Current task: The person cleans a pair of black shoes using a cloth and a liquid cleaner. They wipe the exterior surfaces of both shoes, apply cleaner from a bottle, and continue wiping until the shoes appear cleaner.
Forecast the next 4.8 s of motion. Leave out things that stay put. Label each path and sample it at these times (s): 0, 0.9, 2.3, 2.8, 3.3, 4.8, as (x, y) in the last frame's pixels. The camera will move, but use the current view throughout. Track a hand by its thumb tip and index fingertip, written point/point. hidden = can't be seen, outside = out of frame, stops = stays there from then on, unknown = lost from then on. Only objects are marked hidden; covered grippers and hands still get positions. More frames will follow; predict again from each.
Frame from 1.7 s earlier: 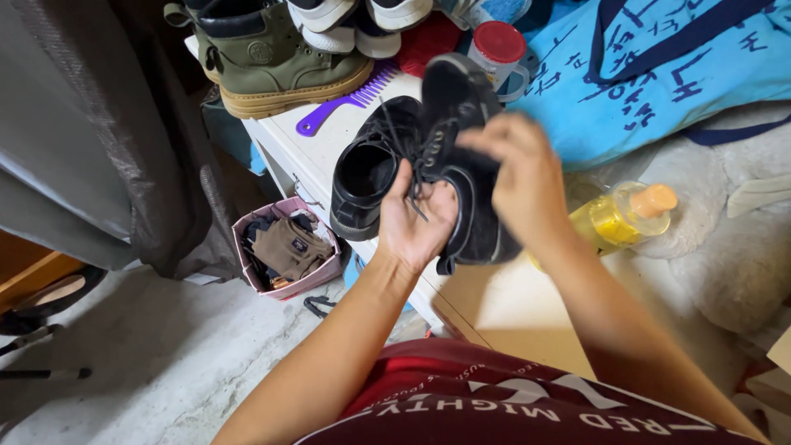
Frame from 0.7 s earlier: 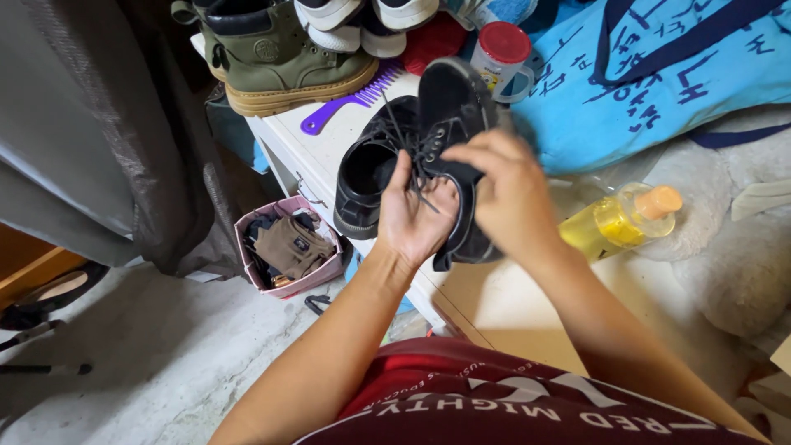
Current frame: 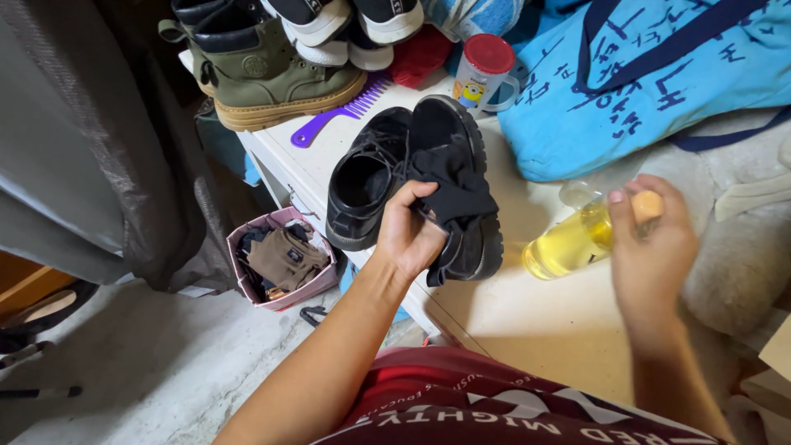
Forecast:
black lace-up shoe: (455, 185) (470, 193) (476, 190) (474, 193) (473, 190) (457, 175)
black cloth: (455, 188) (467, 198) (458, 199) (454, 200) (453, 202) (480, 212)
bottle of yellow liquid with orange cap: (583, 237) (585, 234) (581, 185) (580, 188) (592, 178) (598, 206)
left hand: (432, 184)/(456, 165) (445, 194)/(471, 179) (425, 211)/(456, 178) (423, 211)/(455, 178) (422, 211)/(454, 178) (401, 175)/(444, 171)
right hand: (618, 194)/(645, 179) (660, 183)/(633, 195) (555, 223)/(551, 166) (558, 224)/(550, 166) (556, 207)/(570, 138) (472, 226)/(466, 197)

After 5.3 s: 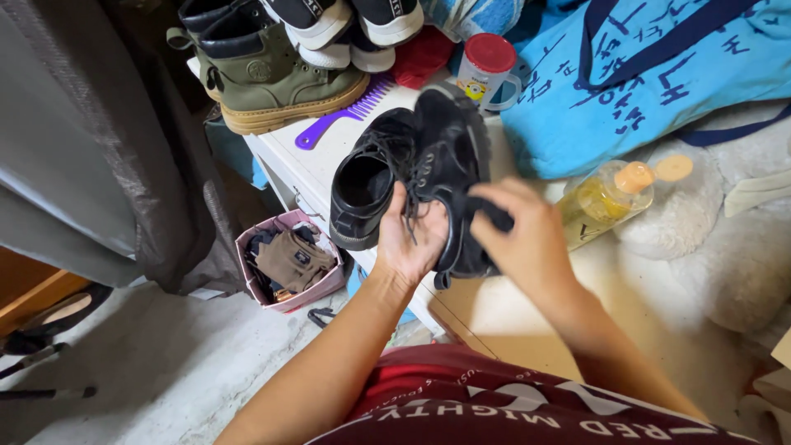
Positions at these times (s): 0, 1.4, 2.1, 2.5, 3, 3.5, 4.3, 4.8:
black lace-up shoe: (455, 179) (446, 181) (444, 181) (427, 177) (435, 179) (446, 169) (444, 170) (442, 185)
black cloth: (489, 213) (455, 184) (451, 191) (453, 264) (472, 187) (477, 268) (473, 260) (485, 261)
left hand: (399, 180)/(436, 173) (404, 171)/(438, 171) (409, 174)/(451, 182) (389, 174)/(424, 180) (387, 182)/(405, 198) (388, 178)/(411, 168) (402, 169)/(436, 164) (480, 184)/(479, 195)
right hand: (479, 211)/(477, 186) (467, 188)/(452, 170) (461, 195)/(444, 173) (457, 268)/(442, 242) (468, 203)/(465, 174) (477, 261)/(471, 238) (470, 235)/(478, 228) (483, 238)/(484, 228)

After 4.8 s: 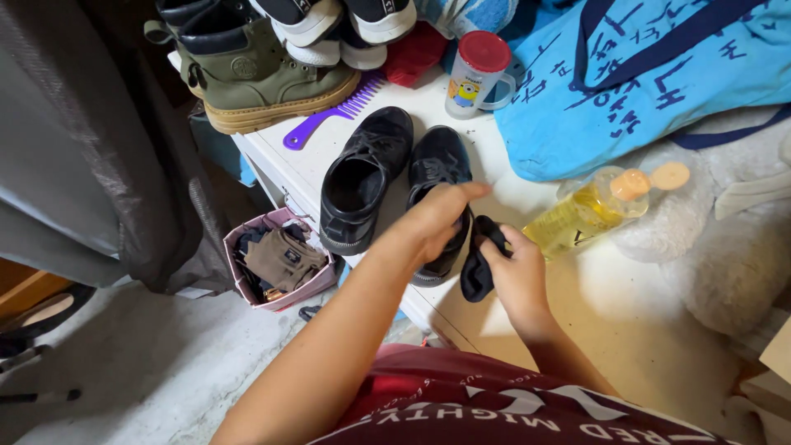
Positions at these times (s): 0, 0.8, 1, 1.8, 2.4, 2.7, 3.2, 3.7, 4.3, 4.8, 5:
black lace-up shoe: (439, 185) (402, 226) stops
black lace-up shoe: (365, 179) (366, 167) (359, 148) (372, 146) (367, 156) (369, 168) (371, 156) (335, 162) (329, 173) (327, 171) (319, 170)
black cloth: (482, 260) (421, 236) (461, 213) (437, 118) (407, 128) (403, 124) (413, 127) (419, 107) (407, 120) (389, 154) (379, 180)
left hand: (478, 182)/(477, 192) (366, 133)/(378, 129) (364, 136)/(378, 127) (378, 134)/(401, 128) (373, 142)/(393, 135) (332, 124)/(409, 129) (302, 124)/(411, 129) (431, 152)/(448, 187) (445, 189)/(438, 177) (441, 203)/(420, 170) (442, 205)/(422, 157)
right hand: (480, 236)/(481, 226) (419, 236)/(413, 213) (457, 196)/(459, 177) (446, 119)/(430, 93) (417, 139)/(401, 113) (423, 129)/(398, 108) (429, 147)/(376, 131) (454, 101)/(419, 82) (446, 119)/(404, 104) (420, 154)/(370, 144) (427, 156)/(371, 147)

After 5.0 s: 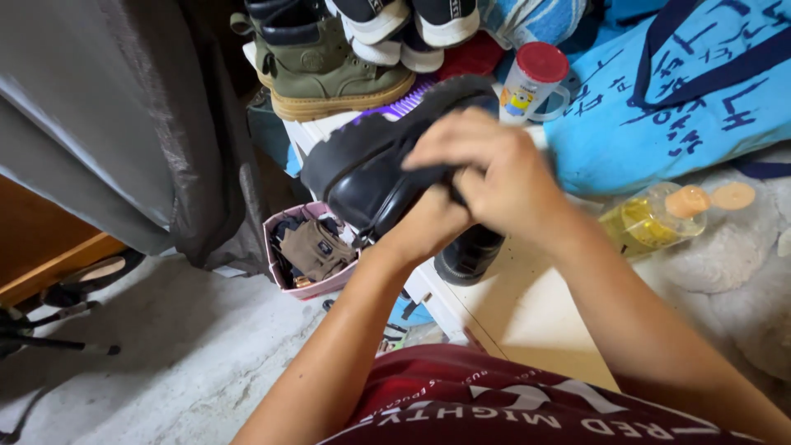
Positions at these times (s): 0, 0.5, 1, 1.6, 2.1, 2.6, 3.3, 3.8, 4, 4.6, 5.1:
black lace-up shoe: (389, 158) (397, 150) (378, 154) (366, 171) (359, 161) (378, 141) (366, 152) (360, 174) (367, 161) (375, 139) (390, 143)
black cloth: (440, 176) (479, 129) (412, 185) (393, 177) (383, 202) (443, 154) (425, 152) (437, 155) (406, 153) (420, 108) (428, 118)
left hand: (494, 208)/(478, 160) (481, 214)/(479, 192) (457, 206)/(463, 172) (443, 203)/(450, 174) (443, 203)/(456, 179) (432, 200)/(444, 201) (425, 196)/(428, 197) (413, 205)/(415, 197) (430, 196)/(432, 182) (436, 182)/(436, 164) (433, 184)/(427, 164)
right hand: (490, 157)/(438, 143) (487, 147)/(451, 124) (449, 176)/(386, 170) (429, 173)/(384, 157) (427, 186)/(374, 185) (460, 177)/(422, 164) (442, 155)/(400, 131) (447, 153)/(420, 133) (443, 150)/(396, 131) (458, 109)/(401, 81) (456, 135)/(405, 106)

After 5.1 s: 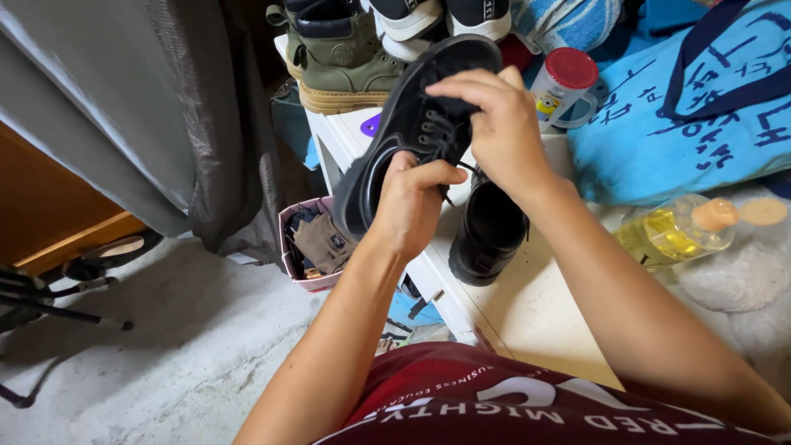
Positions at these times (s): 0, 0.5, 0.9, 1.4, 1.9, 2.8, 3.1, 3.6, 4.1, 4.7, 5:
black lace-up shoe: (414, 130) (432, 113) (419, 123) (418, 120) (420, 115) (442, 132) (444, 132) (417, 129) (388, 111) (389, 109) (379, 108)
black cloth: (455, 106) (444, 146) (454, 148) (436, 150) (440, 140) (486, 77) (490, 55) (456, 128) (455, 187) (418, 180) (413, 197)
left hand: (456, 173)/(450, 153) (375, 109)/(430, 111) (365, 103)/(437, 103) (329, 113)/(404, 99) (364, 118)/(408, 104) (398, 127)/(441, 121) (421, 138)/(451, 135) (369, 135)/(389, 114) (343, 131)/(356, 105) (350, 139)/(365, 121) (340, 141)/(352, 127)
right hand: (482, 125)/(432, 92) (480, 139)/(438, 113) (480, 156)/(434, 136) (472, 162)/(439, 131) (472, 148)/(429, 128) (508, 94)/(466, 52) (512, 62)/(471, 42) (457, 137)/(439, 87) (460, 191)/(433, 155) (439, 174)/(400, 148) (427, 191)/(389, 156)

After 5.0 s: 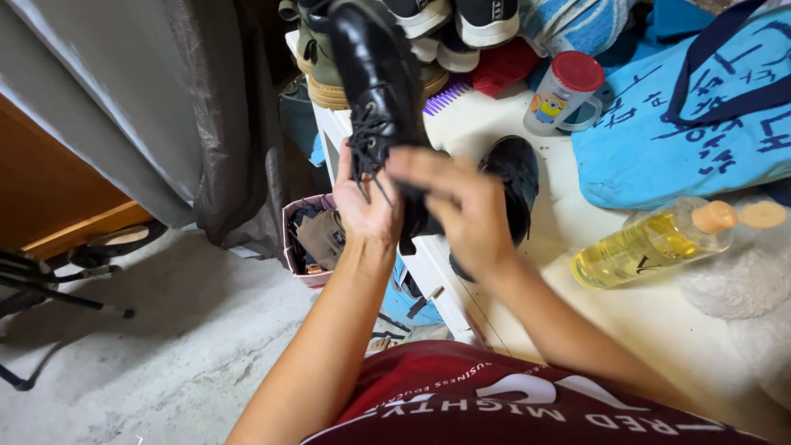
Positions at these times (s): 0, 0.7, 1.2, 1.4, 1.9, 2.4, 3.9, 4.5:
black lace-up shoe: (509, 195) (509, 195) (509, 195) (509, 195) (509, 195) (501, 197) (362, 183) (356, 171)
black lace-up shoe: (386, 114) (363, 127) (356, 126) (380, 138) (434, 178) (436, 160) (304, 169) (298, 159)
black cloth: (418, 200) (434, 234) (437, 254) (441, 257) (546, 254) (522, 252) (433, 131) (422, 163)
left hand: (347, 145)/(359, 132) (332, 153)/(341, 132) (314, 144)/(329, 125) (335, 143)/(358, 123) (458, 151)/(464, 149) (444, 192)/(435, 185) (318, 203)/(296, 189) (316, 197)/(294, 185)
right hand: (432, 195)/(395, 160) (435, 219)/(418, 180) (430, 247)/(416, 213) (437, 252)/(425, 221) (548, 244)/(564, 218) (530, 243)/(534, 220) (436, 131)/(421, 121) (435, 163)/(419, 153)

